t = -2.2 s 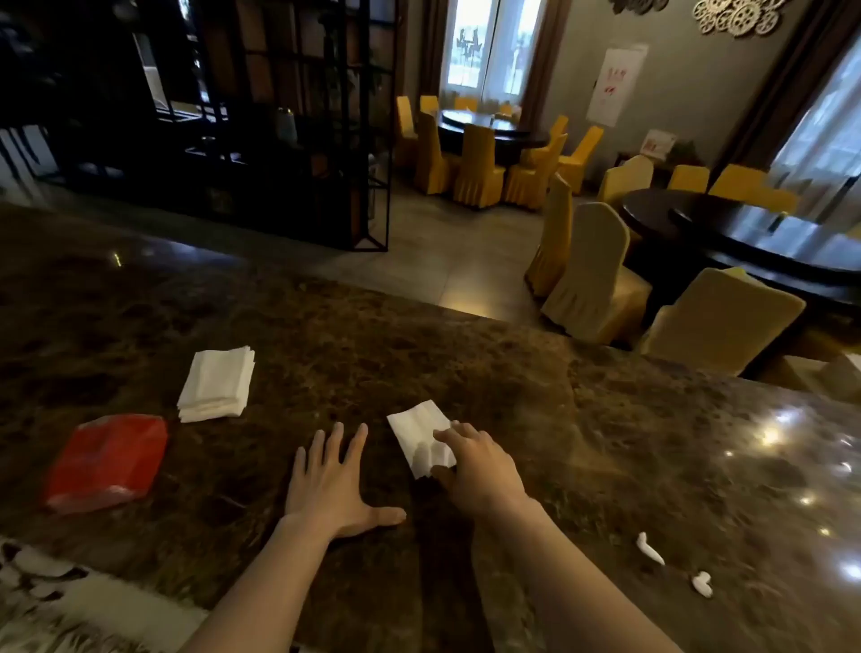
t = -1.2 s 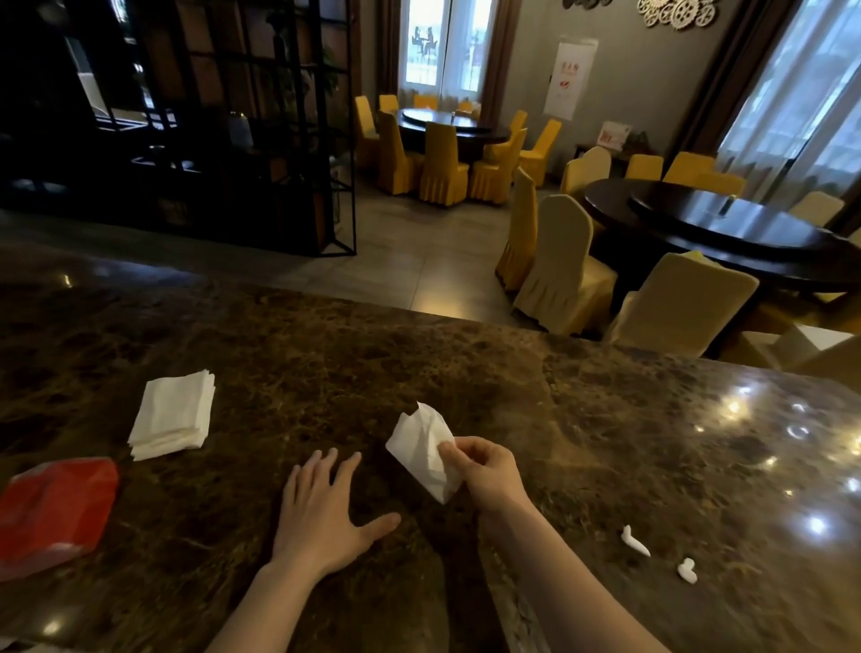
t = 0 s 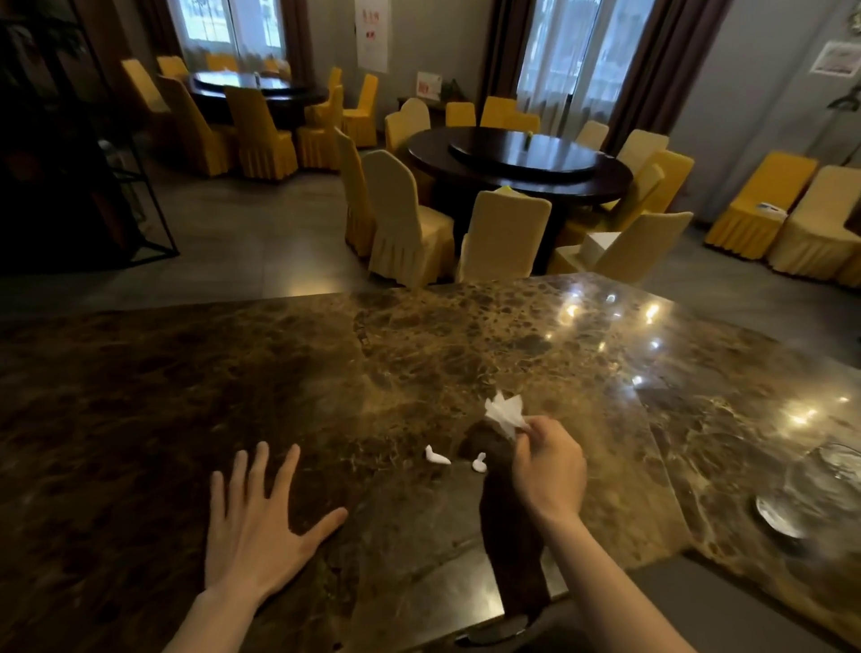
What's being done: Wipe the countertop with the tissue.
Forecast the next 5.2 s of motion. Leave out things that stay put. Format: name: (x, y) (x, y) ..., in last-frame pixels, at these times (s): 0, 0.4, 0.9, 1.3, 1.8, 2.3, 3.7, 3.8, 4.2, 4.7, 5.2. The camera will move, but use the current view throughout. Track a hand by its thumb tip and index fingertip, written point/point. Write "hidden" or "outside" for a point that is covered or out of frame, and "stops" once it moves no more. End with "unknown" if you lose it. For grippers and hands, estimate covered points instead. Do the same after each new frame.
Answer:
white tissue: (507, 413) (459, 443) (469, 443) (438, 455) (437, 462) (503, 434) (438, 453) (475, 445) (444, 466) (388, 489) (396, 474)
left hand: (344, 503)/(288, 439) (339, 514)/(287, 453) (338, 516)/(287, 453) (339, 515)/(287, 453) (340, 517)/(287, 453) (339, 515)/(286, 451) (348, 532)/(281, 454) (348, 532)/(282, 454) (348, 532)/(281, 453) (339, 564)/(269, 465) (338, 565)/(269, 467)
right hand: (524, 434)/(518, 422) (460, 451)/(467, 423) (441, 474)/(452, 438) (428, 490)/(433, 448) (435, 483)/(425, 466) (513, 438)/(508, 431) (434, 493)/(426, 469) (478, 470)/(472, 456) (446, 505)/(439, 500) (390, 515)/(379, 490) (399, 506)/(395, 509)

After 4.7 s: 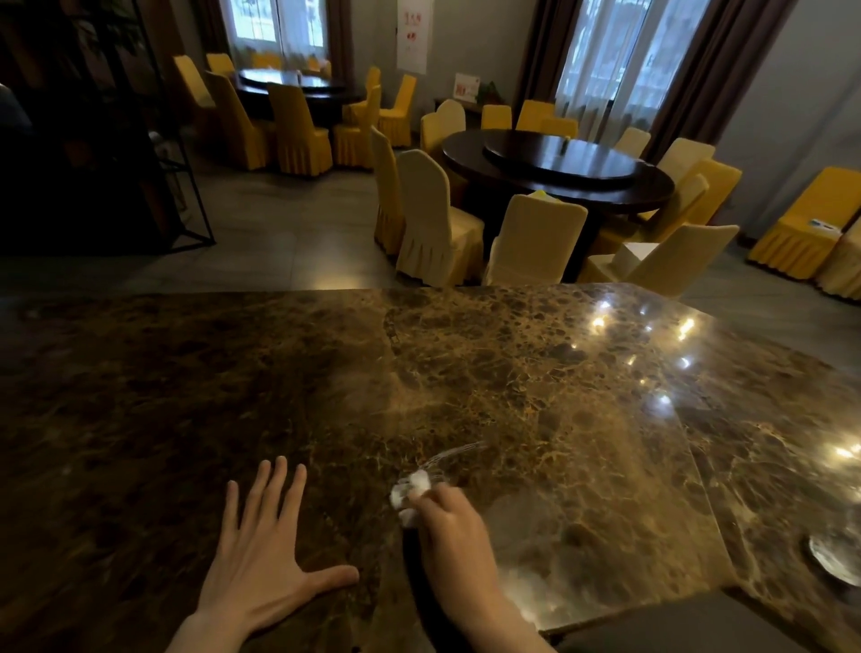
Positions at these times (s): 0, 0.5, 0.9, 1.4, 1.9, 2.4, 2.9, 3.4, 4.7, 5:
white tissue: (413, 491) (422, 477) (416, 452) (446, 438) (500, 426) (497, 426) (417, 462) (436, 467) (395, 479) (376, 493)
right hand: (413, 519)/(404, 492) (422, 510)/(419, 513) (414, 490)/(404, 481) (456, 462)/(446, 460) (511, 450)/(495, 431) (503, 440)/(494, 447) (428, 466)/(418, 469) (432, 477)/(433, 482) (395, 487)/(392, 488) (380, 512)/(365, 499)

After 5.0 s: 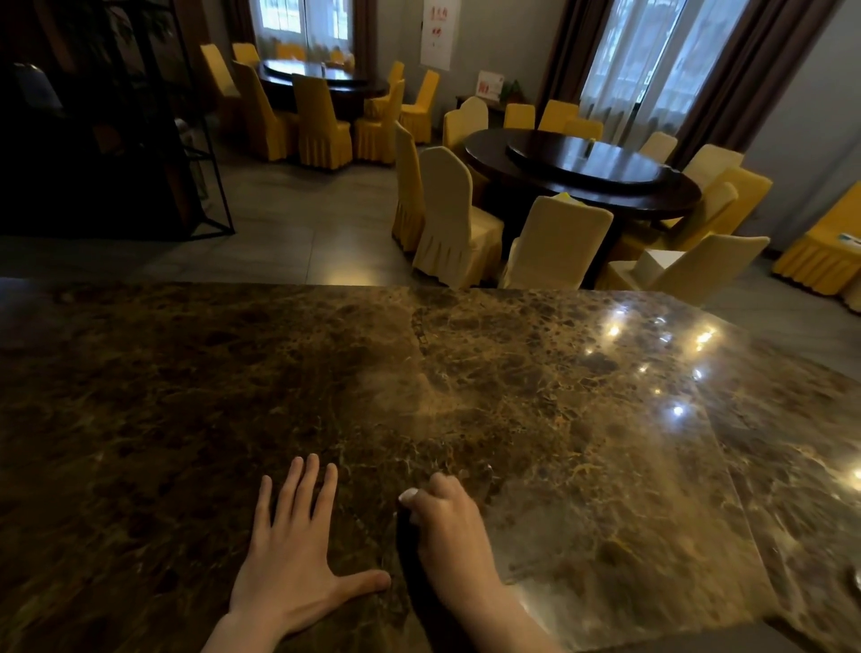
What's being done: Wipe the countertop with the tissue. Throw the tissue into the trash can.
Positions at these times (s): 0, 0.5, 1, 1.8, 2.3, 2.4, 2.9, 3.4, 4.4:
white tissue: (408, 497) (451, 494) (450, 481) (396, 516) (507, 460) (515, 456) (527, 448) (511, 451) outside
right hand: (412, 517)/(397, 503) (455, 501)/(444, 500) (457, 492)/(444, 488) (406, 518)/(402, 520) (506, 457)/(508, 465) (519, 460)/(516, 465) (532, 457)/(526, 459) (520, 459)/(512, 458) outside

